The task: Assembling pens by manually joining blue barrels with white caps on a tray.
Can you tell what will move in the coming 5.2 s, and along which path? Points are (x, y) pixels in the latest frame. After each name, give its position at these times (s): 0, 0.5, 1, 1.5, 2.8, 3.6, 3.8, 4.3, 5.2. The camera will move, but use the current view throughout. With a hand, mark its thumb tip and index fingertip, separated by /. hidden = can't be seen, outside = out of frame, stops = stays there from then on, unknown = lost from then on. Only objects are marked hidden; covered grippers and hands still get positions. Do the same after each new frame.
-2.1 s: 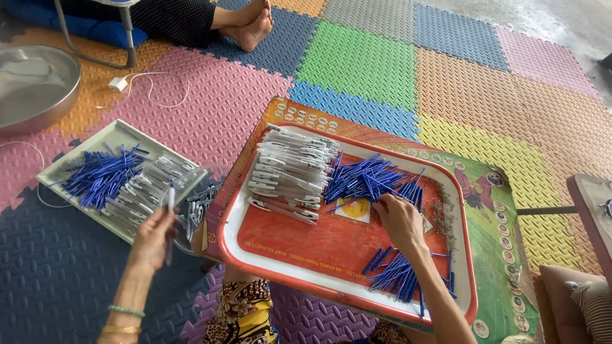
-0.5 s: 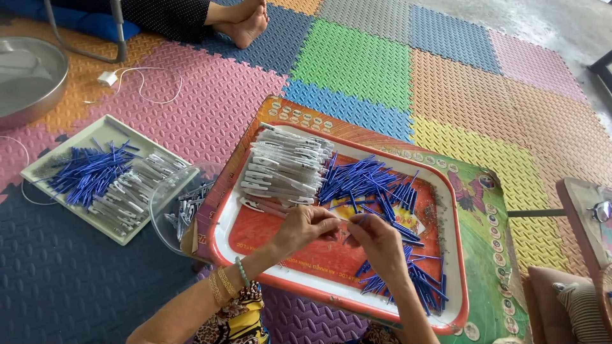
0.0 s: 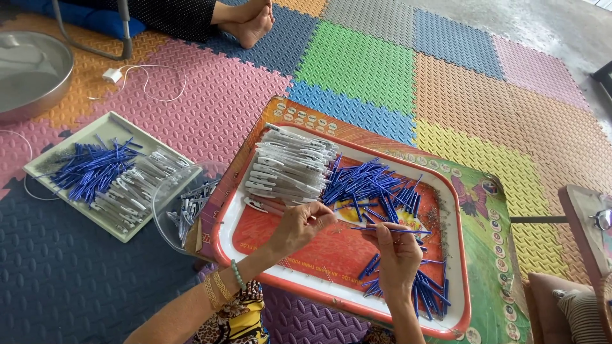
thin blue ink refill: (390, 230) (385, 231) (394, 234) (384, 238) (385, 248) (394, 237) (375, 233) hidden hidden
white translucent pen barrel: hidden hidden hidden hidden (307, 209) (327, 220) (330, 233) (324, 225) (323, 232)
left hand: (335, 219)/(334, 218) (334, 218)/(339, 217) (334, 217)/(337, 212) (330, 225)/(337, 220) (296, 203)/(299, 197) (311, 239)/(309, 234) (326, 242)/(331, 226) stops
right hand: (381, 229)/(378, 225) (374, 232)/(370, 228) (384, 232)/(384, 227) (370, 233)/(365, 233) (372, 241)/(371, 239) (366, 230)/(366, 227) (349, 234)/(349, 226) (376, 228)/(376, 216) (371, 227)/(364, 220)

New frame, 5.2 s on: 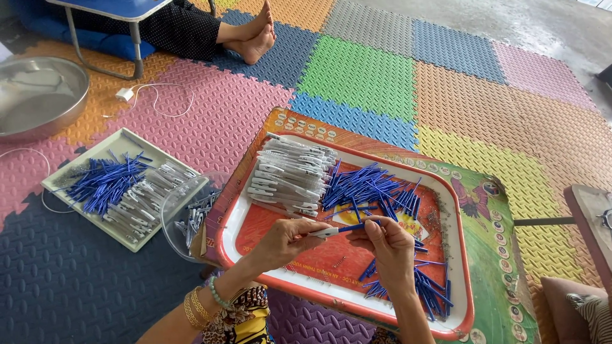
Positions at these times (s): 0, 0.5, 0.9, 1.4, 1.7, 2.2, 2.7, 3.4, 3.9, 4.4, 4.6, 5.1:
white translucent pen barrel: (321, 233) (322, 234) (321, 234) (319, 230) (319, 230) (301, 224) (177, 202) hidden hidden hidden hidden hidden
blue pen plunger tube: (353, 227) (350, 230) (347, 229) (338, 225) hidden hidden hidden hidden hidden hidden hidden hidden
thin blue ink refill: hidden hidden hidden hidden hidden hidden hidden (342, 226) (346, 230) (373, 230) (371, 233) (368, 240)
left hand: (322, 241)/(331, 226) (322, 244)/(329, 230) (321, 245)/(328, 231) (319, 240)/(326, 225) (322, 244)/(330, 227) (298, 233)/(308, 220) (184, 204)/(178, 198) (317, 229)/(322, 231) (325, 233)/(328, 229) (332, 239)/(335, 233) (333, 240)/(336, 234) (333, 248)/(338, 239)
right hand: (368, 227)/(361, 221) (353, 231)/(348, 226) (345, 233)/(343, 222) (339, 238)/(343, 217) (341, 239)/(341, 221) (356, 236)/(357, 217) (348, 219)/(340, 211) (358, 231)/(349, 222) (371, 244)/(361, 232) (373, 229)/(377, 227) (370, 232)/(375, 230) (365, 240)/(368, 238)

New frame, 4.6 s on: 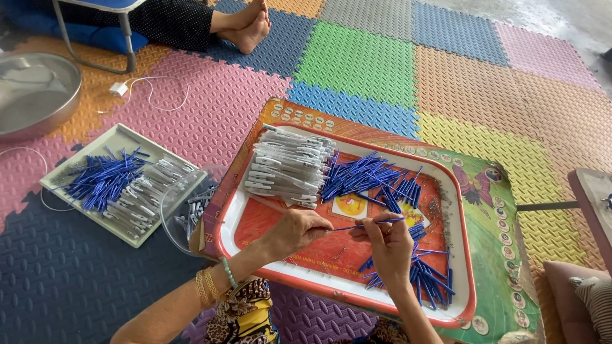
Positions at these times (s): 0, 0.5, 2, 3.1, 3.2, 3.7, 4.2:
thin blue ink refill: (369, 225) (366, 232) (376, 238) hidden hidden hidden hidden
white translucent pen barrel: (269, 204) (269, 204) (324, 232) (329, 224) (329, 224) (332, 226) (331, 232)
blue pen plunger tube: hidden hidden hidden hidden hidden (400, 216) (361, 232)
right hand: (368, 224)/(373, 222) (363, 232)/(365, 230) (369, 235)/(374, 235) (418, 199)/(422, 193) (416, 202)/(422, 195) (404, 216)/(403, 206) (380, 229)/(374, 230)

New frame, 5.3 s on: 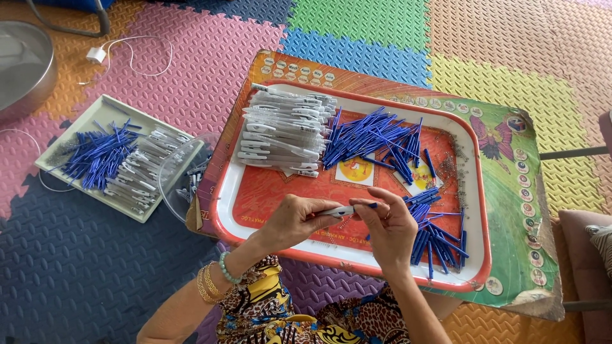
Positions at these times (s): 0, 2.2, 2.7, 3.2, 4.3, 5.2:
thin blue ink refill: hidden hidden hidden (411, 146) (408, 190) (383, 209)
right hand: (362, 206)/(367, 190) (478, 303)/(463, 314) unknown

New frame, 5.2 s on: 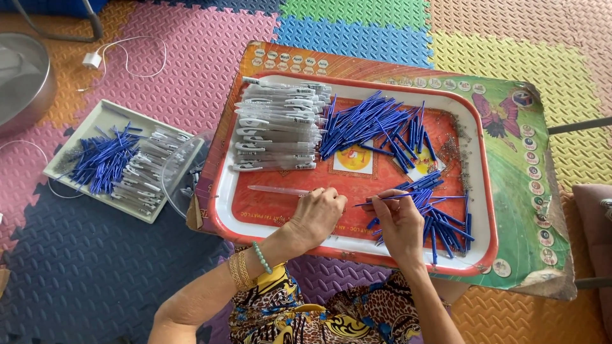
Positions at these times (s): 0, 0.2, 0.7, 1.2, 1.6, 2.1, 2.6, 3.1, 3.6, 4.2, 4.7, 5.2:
thin blue ink refill: (384, 200) (382, 201) (378, 203) (372, 201) (371, 193) (377, 191) (380, 188) hidden hidden hidden hidden hidden
white translucent pen barrel: (281, 190) (281, 190) (281, 190) (281, 190) (304, 194) (315, 197) (319, 201) (329, 194) (325, 190) (325, 191) (330, 195) (331, 201)
blue pen plunger tube: hidden hidden hidden hidden hidden hidden hidden hidden hidden hidden (399, 151) (371, 183)
left hand: (334, 214)/(335, 208) (329, 209)/(333, 208) (341, 210)/(343, 207) (330, 206)/(334, 203) (302, 200)/(304, 191) (313, 201)/(315, 191) (316, 206)/(320, 196) (321, 205)/(331, 194) (325, 203)/(331, 187) (326, 202)/(332, 190) (331, 205)/(336, 191) (331, 209)/(337, 193)
right hand: (377, 202)/(380, 198) (373, 204)/(375, 199) (375, 205)/(378, 200) (358, 203)/(362, 200) (355, 196)/(356, 194) (364, 193)/(366, 190) (367, 194)/(370, 189) (378, 176)/(372, 152) (388, 141)/(389, 135) (407, 151)/(408, 138) (398, 154)/(389, 153) (376, 183)/(373, 176)

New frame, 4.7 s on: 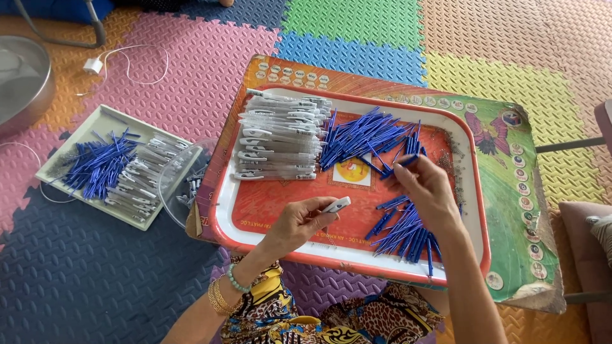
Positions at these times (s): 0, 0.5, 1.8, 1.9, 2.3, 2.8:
blue pen plunger tube: (400, 166) (373, 196) (363, 200) (360, 198) (345, 199) (345, 202)
right hand: (399, 169)/(390, 167) (379, 195)/(375, 189) (354, 207)/(361, 184) (360, 208)/(370, 185) (352, 211)/(348, 190) (351, 214)/(349, 198)

